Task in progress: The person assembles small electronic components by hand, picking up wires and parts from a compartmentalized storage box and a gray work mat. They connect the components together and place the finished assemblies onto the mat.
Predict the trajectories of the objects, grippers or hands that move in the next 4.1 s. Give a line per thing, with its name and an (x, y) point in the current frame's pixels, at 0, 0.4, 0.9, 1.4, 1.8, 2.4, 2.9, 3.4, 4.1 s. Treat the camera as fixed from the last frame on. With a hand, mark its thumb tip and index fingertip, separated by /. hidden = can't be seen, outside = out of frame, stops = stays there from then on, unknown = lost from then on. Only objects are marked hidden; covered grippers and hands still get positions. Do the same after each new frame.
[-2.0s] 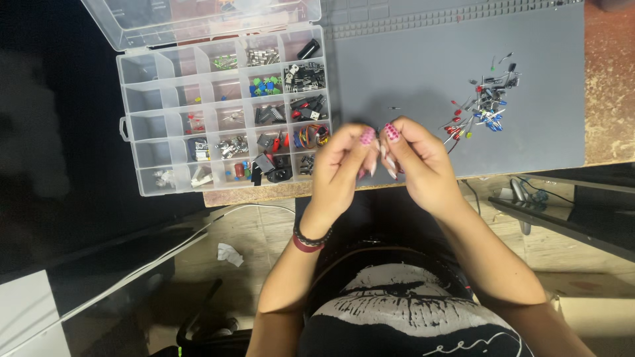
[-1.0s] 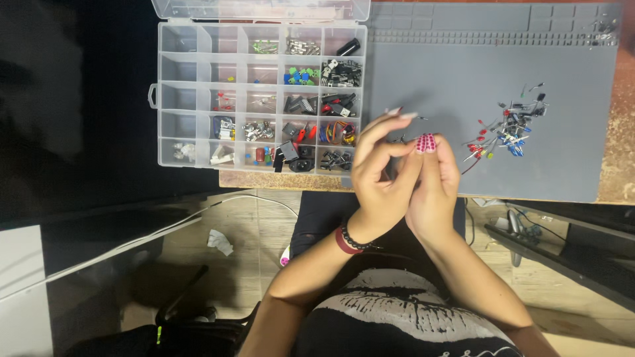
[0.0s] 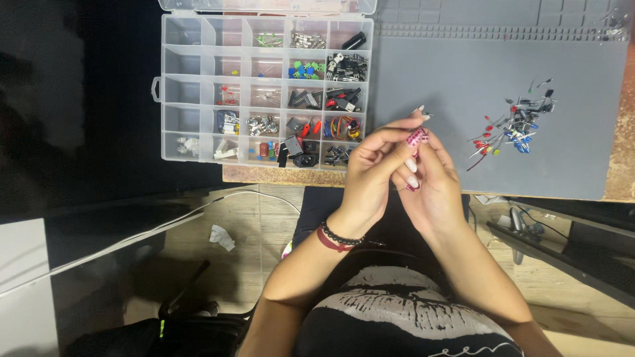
small green LED: (422, 134) (416, 131) (424, 136) (374, 105) (265, 27) hidden hidden hidden hidden
black capacitor with wire leads: (549, 93) (549, 93) (549, 93) (549, 93) (549, 93) hidden hidden (535, 80) (460, 122)
left hand: (413, 141)/(416, 134) (391, 132)/(403, 119) (418, 146)/(418, 140) (365, 106)/(377, 110) (262, 32)/(269, 27) (324, 47)/(316, 32) (381, 99)/(379, 89) (406, 112)/(413, 95) (445, 124)/(451, 131)
right hand: (420, 137)/(409, 138) (426, 134)/(409, 147) (424, 143)/(407, 148) (426, 145)/(413, 148) (477, 147)/(470, 149) (561, 90)/(578, 93) (548, 91)/(562, 89) (540, 79)/(538, 79) (471, 119)/(459, 123)

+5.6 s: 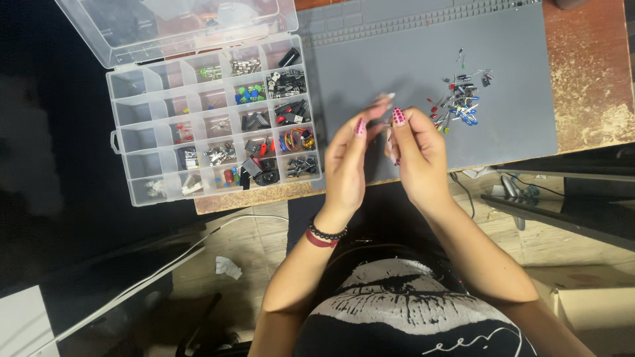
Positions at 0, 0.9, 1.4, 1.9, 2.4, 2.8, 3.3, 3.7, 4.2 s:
black capacitor with wire leads: (390, 121) (382, 137) (385, 132) (371, 133) (368, 138) (362, 141) (364, 140) hidden hidden
left hand: (363, 127)/(381, 106) (384, 138)/(385, 129) (387, 140)/(385, 124) (375, 142)/(371, 126) (373, 142)/(373, 129) (366, 143)/(369, 137) (351, 137)/(366, 131) (342, 143)/(334, 140) (357, 142)/(368, 147)
right hand: (400, 115)/(388, 135) (379, 131)/(391, 151) (395, 135)/(376, 143) (388, 135)/(370, 145) (383, 134)/(370, 151) (377, 132)/(368, 157) (383, 138)/(372, 163) (317, 166)/(316, 158) (349, 153)/(347, 140)

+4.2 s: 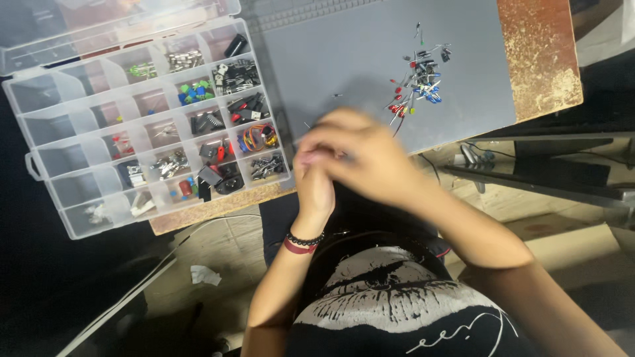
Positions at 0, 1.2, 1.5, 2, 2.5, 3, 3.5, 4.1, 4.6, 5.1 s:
small black capacitor with wire leads: (446, 50) (434, 53) (434, 45) (440, 52) (349, 117) (353, 115) (350, 114) (348, 111) (351, 106) (356, 107)
left hand: (315, 138)/(328, 142) (329, 128)/(338, 144) (325, 127)/(336, 142) (325, 122)/(339, 131) (341, 119)/(347, 105) (346, 124)/(354, 110) (344, 122)/(346, 110) (338, 115)/(340, 108) (348, 113)/(345, 107) (357, 114)/(352, 106)
right hand: (308, 153)/(304, 139) (437, 59)/(434, 51) (440, 47)/(445, 44) (445, 43)/(452, 47) (359, 125)/(362, 101) (359, 120)/(364, 99) (355, 125)/(362, 99) (360, 122)/(363, 102) (356, 116)/(342, 121) (361, 114)/(345, 122)

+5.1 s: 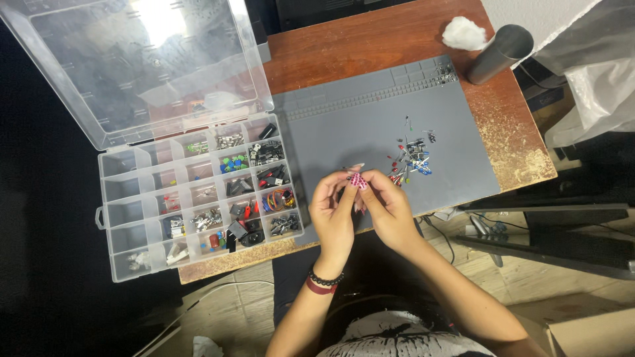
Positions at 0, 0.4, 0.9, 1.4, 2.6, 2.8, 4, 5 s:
small black capacitor with wire leads: (358, 177) (361, 180) (347, 186) (348, 167) (349, 172) (354, 168) (353, 176) (345, 167)
left hand: (359, 181)/(355, 176) (366, 181)/(360, 178) (339, 177)/(335, 170) (344, 173)/(340, 159) (337, 182)/(345, 175) (325, 178)/(333, 166) (352, 183)/(351, 176) (337, 173)/(341, 163)
right hand: (362, 182)/(350, 187) (369, 184)/(359, 183) (360, 191)/(350, 196) (354, 173)/(356, 164) (359, 160)/(354, 168) (364, 158)/(358, 166) (352, 170)/(348, 179) (357, 171)/(344, 188)

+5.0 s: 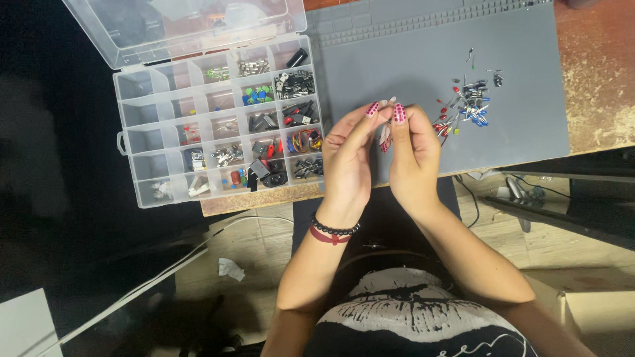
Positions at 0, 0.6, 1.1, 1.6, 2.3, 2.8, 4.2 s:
small black capacitor with wire leads: (388, 106) (396, 105) (373, 106) (335, 122) (329, 129) (350, 135) (295, 165)
left hand: (377, 113)/(383, 101) (379, 115)/(384, 100) (370, 118)/(372, 103) (324, 126)/(319, 100) (313, 144)/(320, 157) (332, 151)/(330, 174) (294, 170)/(291, 160)
right hand: (402, 112)/(382, 132) (403, 111)/(383, 129) (396, 112)/(386, 128) (343, 124)/(344, 122) (338, 131)/(342, 151) (364, 136)/(366, 158) (381, 113)/(384, 102)

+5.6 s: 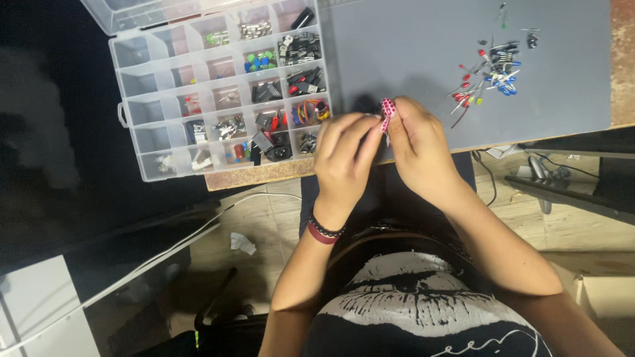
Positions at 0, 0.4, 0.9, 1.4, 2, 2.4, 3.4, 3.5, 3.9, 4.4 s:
small orange-red LED: (391, 122) (391, 122) (387, 109) (383, 97) (344, 117) (323, 115) (231, 90) (229, 90) hidden hidden
left hand: (382, 126)/(379, 119) (321, 139)/(321, 143) (310, 143)/(306, 136) (294, 147)/(289, 137) (335, 133)/(334, 114) (313, 130)/(304, 122) (228, 92)/(230, 93) (230, 94)/(225, 91) (241, 93)/(235, 87) (312, 106)/(310, 100)
right hand: (391, 108)/(387, 130) (407, 92)/(410, 112) (385, 112)/(394, 101) (388, 100)/(393, 99) (356, 118)/(353, 122) (346, 116)/(331, 114) (427, 83)/(432, 113) (441, 82)/(444, 103) (401, 99)/(403, 88) (399, 101)/(404, 99)

